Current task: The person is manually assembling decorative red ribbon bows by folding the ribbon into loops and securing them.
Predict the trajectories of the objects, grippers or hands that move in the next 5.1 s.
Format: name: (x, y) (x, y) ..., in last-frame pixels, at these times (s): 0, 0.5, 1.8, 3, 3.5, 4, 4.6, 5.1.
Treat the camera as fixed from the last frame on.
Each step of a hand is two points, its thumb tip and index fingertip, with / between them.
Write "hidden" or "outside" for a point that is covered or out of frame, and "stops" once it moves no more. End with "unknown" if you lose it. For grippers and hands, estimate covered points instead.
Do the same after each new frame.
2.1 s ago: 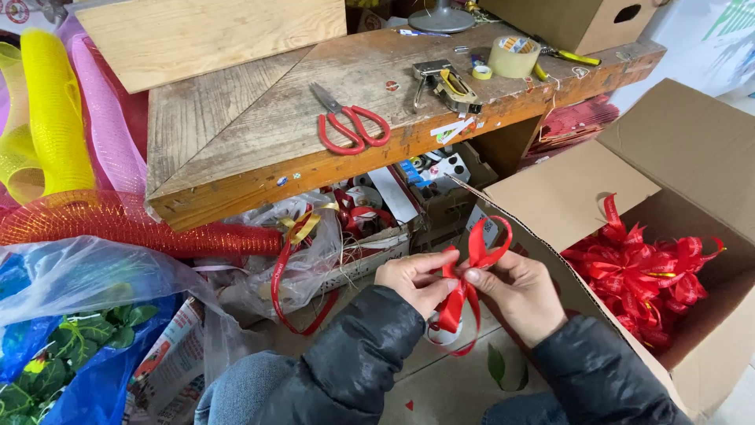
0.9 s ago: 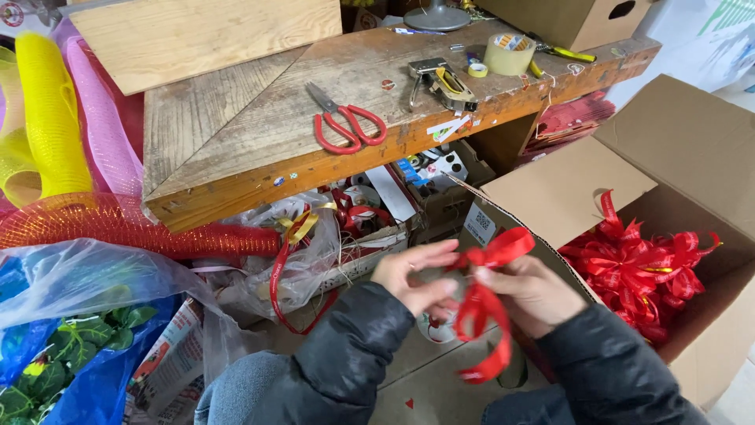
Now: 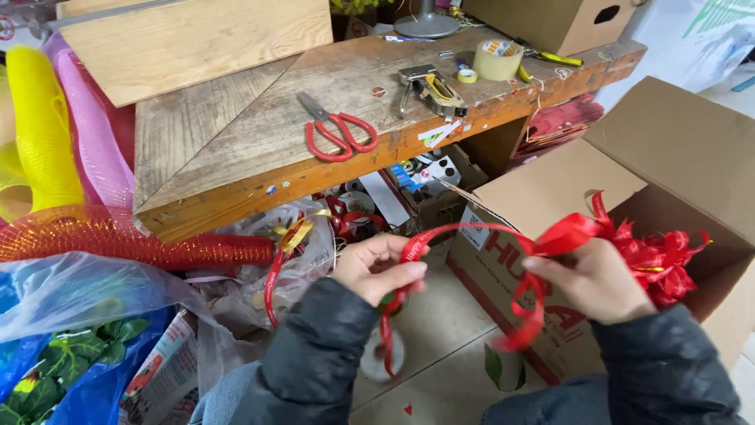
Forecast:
red ribbon bow: (540, 262) (477, 273) (464, 278) (519, 247) (613, 243) (514, 267) (487, 271) (469, 273)
white ribbon spool: (382, 354) (385, 374) (385, 374) hidden hidden (470, 381) stops
left hand: (424, 269)/(426, 254) (449, 276)/(442, 254) (452, 284)/(451, 251) (459, 307)/(439, 231) (447, 278)/(460, 272) (434, 266)/(448, 263) (439, 280)/(446, 256) (442, 283)/(450, 258)
right hand: (525, 262)/(529, 268) (468, 272)/(463, 263) (460, 266)/(451, 268) (496, 242)/(506, 232) (620, 225)/(614, 219) (505, 270)/(498, 268) (475, 274)/(470, 262) (457, 276)/(460, 260)

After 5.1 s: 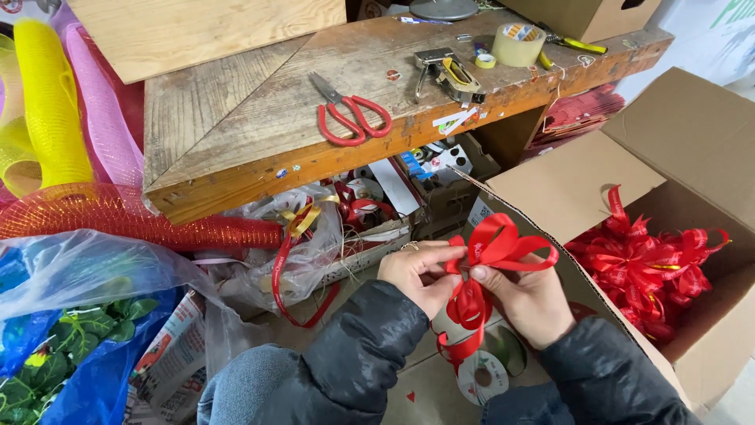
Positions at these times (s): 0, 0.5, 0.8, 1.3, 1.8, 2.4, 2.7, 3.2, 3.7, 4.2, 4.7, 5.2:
red ribbon bow: (481, 266) (487, 272) (482, 274) (517, 278) (581, 275) (531, 256) (505, 266) (495, 267) (485, 267) (478, 267) (482, 279) (620, 228)
white ribbon spool: (481, 377) (481, 377) (481, 377) (481, 377) (481, 377) (438, 336) stops
left hand: (453, 275)/(462, 249) (463, 276)/(469, 243) (467, 282)/(470, 244) (459, 280)/(468, 245) (427, 258)/(439, 264) (427, 257)/(422, 233) (454, 267)/(459, 242) (456, 278)/(453, 248) (464, 278)/(463, 247) (453, 279)/(461, 246) (465, 290)/(480, 250) (445, 287)/(448, 280)
right hand: (469, 268)/(473, 252) (486, 264)/(477, 260) (472, 267)/(467, 263) (505, 273)/(499, 283) (562, 290)/(561, 297) (517, 260)/(522, 262) (490, 266)/(487, 250) (489, 259)/(483, 255) (484, 263)/(474, 251) (468, 270)/(460, 262) (463, 278)/(462, 273) (617, 216)/(613, 202)

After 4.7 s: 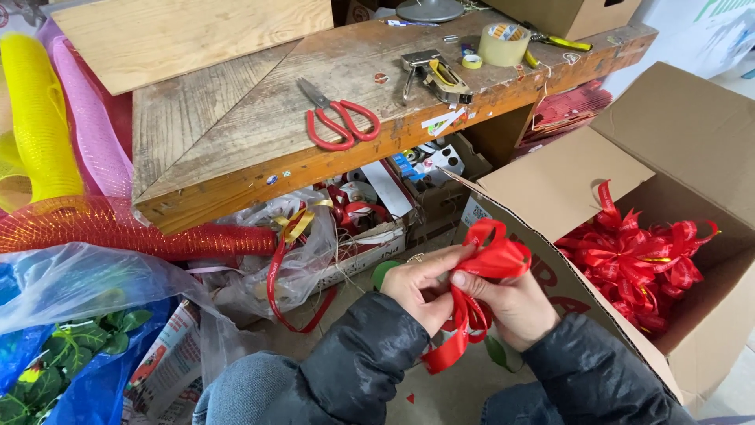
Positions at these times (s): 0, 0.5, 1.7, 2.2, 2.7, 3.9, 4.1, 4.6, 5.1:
red ribbon bow: (474, 279) (608, 222) (487, 271) (484, 267) (475, 273) (508, 244) (526, 253) (544, 230) (488, 253)
white ribbon spool: (435, 336) (435, 336) (435, 336) (435, 336) hidden (422, 361) (428, 357) stops
left hand: (458, 290)/(471, 249) (440, 287)/(442, 281) (448, 282)/(451, 238) (448, 285)/(449, 240) (451, 290)/(456, 244) (414, 243)/(462, 260) (414, 246)/(454, 311) (379, 237)/(379, 220) (429, 259)/(435, 239)
right hand: (455, 278)/(455, 273) (605, 211)/(600, 197) (472, 266)/(474, 257) (461, 257)/(463, 251) (461, 265)/(462, 249) (487, 265)/(480, 242) (522, 276)/(498, 249) (524, 234)/(532, 242) (478, 259)/(474, 242)

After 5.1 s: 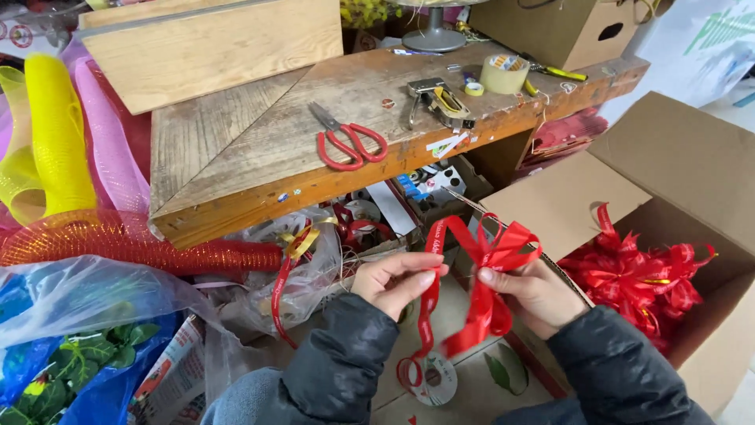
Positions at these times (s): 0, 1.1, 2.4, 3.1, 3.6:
red ribbon bow: (491, 272) (472, 280) (586, 242) (490, 282) (489, 278)
left hand: (434, 277)/(440, 258) (452, 283)/(446, 247) (445, 302)/(450, 298) (445, 290)/(448, 264) (446, 294)/(447, 260)
right hand: (480, 277)/(476, 261) (467, 274)/(462, 259) (570, 240)/(567, 225) (473, 280)/(473, 262) (466, 276)/(470, 259)

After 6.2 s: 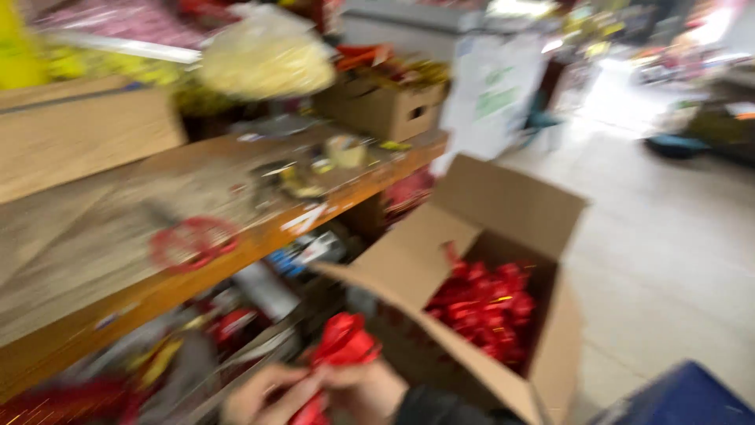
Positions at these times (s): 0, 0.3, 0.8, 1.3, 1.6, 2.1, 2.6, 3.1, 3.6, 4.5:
red ribbon bow: (335, 360) (322, 374) (123, 397) outside outside (122, 406) (92, 390) (66, 392) (63, 389) (88, 399)
red-handled scissors: (186, 238) (186, 238) (186, 238) (186, 238) (186, 238) (186, 238) (186, 238) (183, 238) outside (215, 262)
left hand: (317, 381)/(313, 381) (305, 383)/(306, 371) (129, 386)/(116, 378) outside outside (116, 412)/(122, 403) (85, 401)/(80, 398) (61, 396)/(62, 397) (63, 399)/(53, 395) (75, 411)/(69, 415)
right hand: (318, 374)/(310, 360) (318, 380)/(316, 360) (319, 348)/(320, 341) outside outside (244, 388)/(234, 376) (242, 340)/(242, 335) (197, 264)/(211, 238) outside (206, 277)/(237, 273)

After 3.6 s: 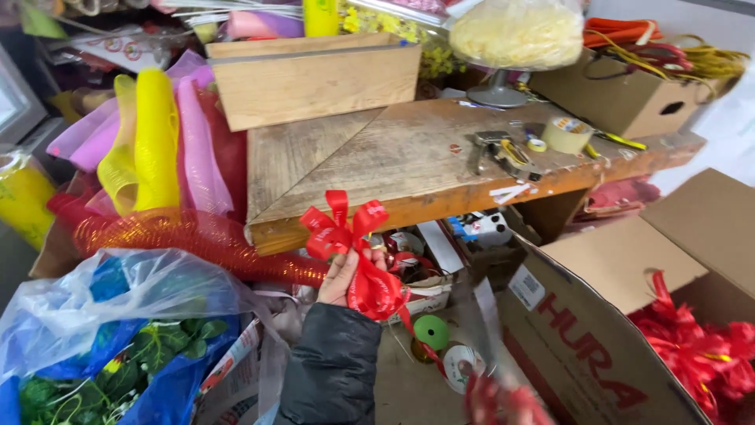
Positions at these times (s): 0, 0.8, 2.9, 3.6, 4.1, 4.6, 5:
red ribbon bow: (354, 250) (366, 262) (498, 299) (505, 314) (515, 320) (509, 321) (498, 311)
red-handled scissors: (498, 372) (445, 202) (420, 172) stops
gold twist tie: hidden hidden hidden (481, 342) (535, 334) (532, 325) (517, 313)
left hand: (353, 257)/(349, 251) (359, 266)/(356, 267) unknown
right hand: (504, 367)/(485, 369) (440, 211)/(459, 216) (536, 318)/(533, 317) (525, 351)/(518, 333) (530, 331)/(521, 322) (552, 312)/(543, 307) (538, 330)/(531, 320)

